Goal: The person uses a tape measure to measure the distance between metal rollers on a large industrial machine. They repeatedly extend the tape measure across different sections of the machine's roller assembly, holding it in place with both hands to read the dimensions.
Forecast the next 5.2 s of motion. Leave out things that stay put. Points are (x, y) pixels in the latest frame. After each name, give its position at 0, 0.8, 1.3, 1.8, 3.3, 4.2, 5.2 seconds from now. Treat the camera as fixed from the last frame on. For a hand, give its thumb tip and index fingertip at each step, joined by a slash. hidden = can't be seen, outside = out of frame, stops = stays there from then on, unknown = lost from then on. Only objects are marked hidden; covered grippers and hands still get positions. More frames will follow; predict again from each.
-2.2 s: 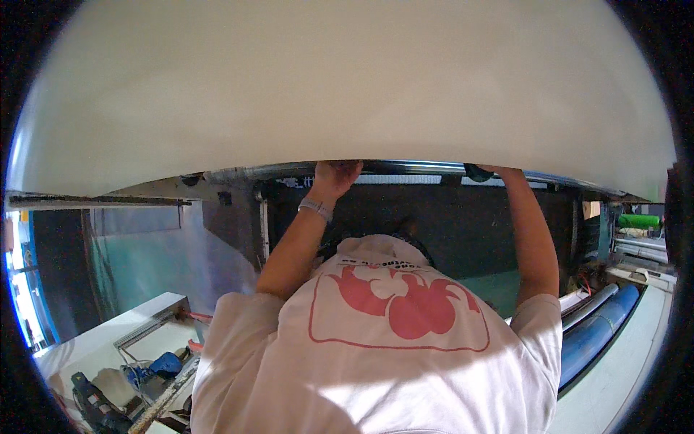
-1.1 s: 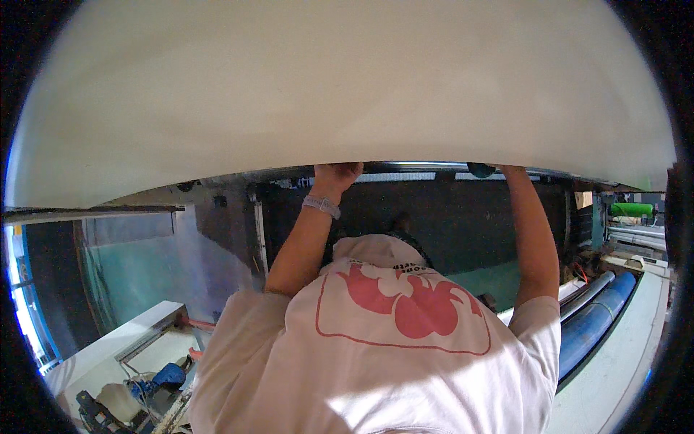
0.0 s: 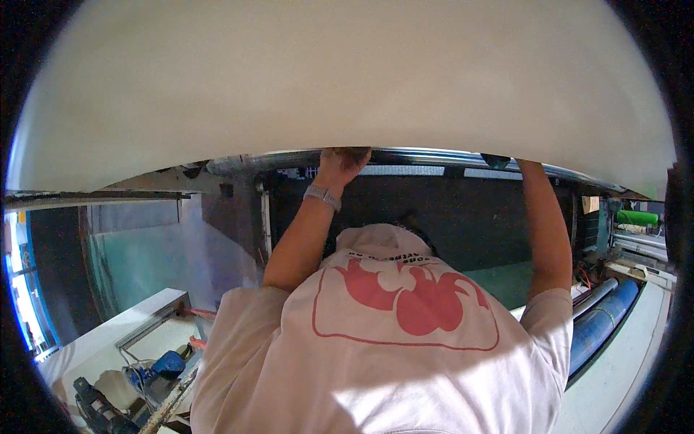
green tape measure: (496, 162) (460, 168) hidden hidden (618, 206) (638, 189) (627, 130)
left hand: (338, 131)/(351, 129) (340, 213)/(340, 207) (399, 173)/(394, 170) (570, 231)/(561, 233) (619, 207)/(617, 209) (639, 183)/(639, 185) (627, 125)/(626, 125)
right hand: (497, 125)/(511, 102) (432, 163)/(423, 152) (496, 219)/(490, 223) (565, 242)/(562, 243) (608, 223)/(605, 225) (620, 209)/(618, 212) (614, 141)/(613, 144)

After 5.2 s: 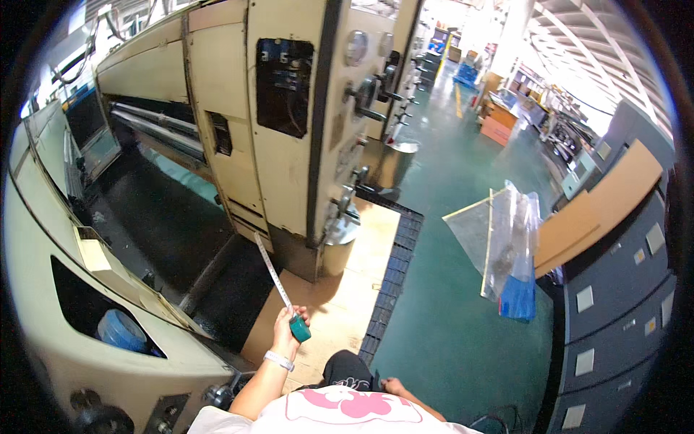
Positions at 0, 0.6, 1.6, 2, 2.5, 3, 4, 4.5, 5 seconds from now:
green tape measure: (299, 328) (207, 254) (150, 141) (147, 111) (161, 120) stops
left hand: (293, 307)/(299, 309) (196, 240)/(201, 239) (158, 139)/(159, 141) (153, 119)/(153, 119) (165, 114)/(169, 112) (163, 115)/(166, 115) (165, 117)/(170, 108) (164, 114)/(169, 106) (165, 109)/(169, 103)
right hand: (382, 382)/(383, 387) (246, 254)/(252, 257) (172, 139)/(173, 140) (191, 126)/(189, 128) (207, 148)/(209, 149) (182, 126)/(183, 129) (186, 125)/(184, 125) stops

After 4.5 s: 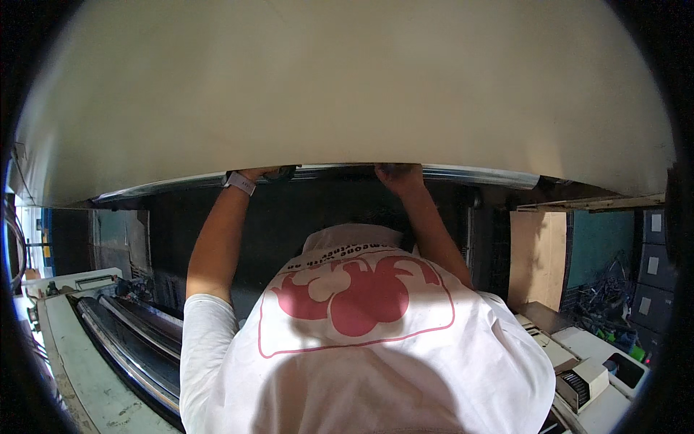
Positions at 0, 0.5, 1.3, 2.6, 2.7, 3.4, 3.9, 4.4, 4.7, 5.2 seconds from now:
green tape measure: (281, 173) (279, 173) (277, 173) (282, 172) (290, 176) (231, 284) (185, 252) (129, 207) (108, 200) (110, 191)
left hand: (291, 151)/(283, 120) (273, 135)/(261, 114) (274, 135)/(263, 115) (284, 136)/(277, 120) (305, 149)/(303, 133) (220, 275)/(221, 275) (157, 252)/(159, 249) (94, 218)/(95, 216) (89, 197)/(90, 195) (95, 192)/(97, 189)
right hand: (413, 144)/(391, 142) (416, 146)/(395, 143) (414, 144)/(391, 146) (405, 151)/(392, 144) (385, 167)/(389, 154) (268, 252)/(277, 258) (190, 251)/(192, 251) (150, 201)/(151, 201) (118, 195)/(120, 193) (108, 185)/(112, 185)

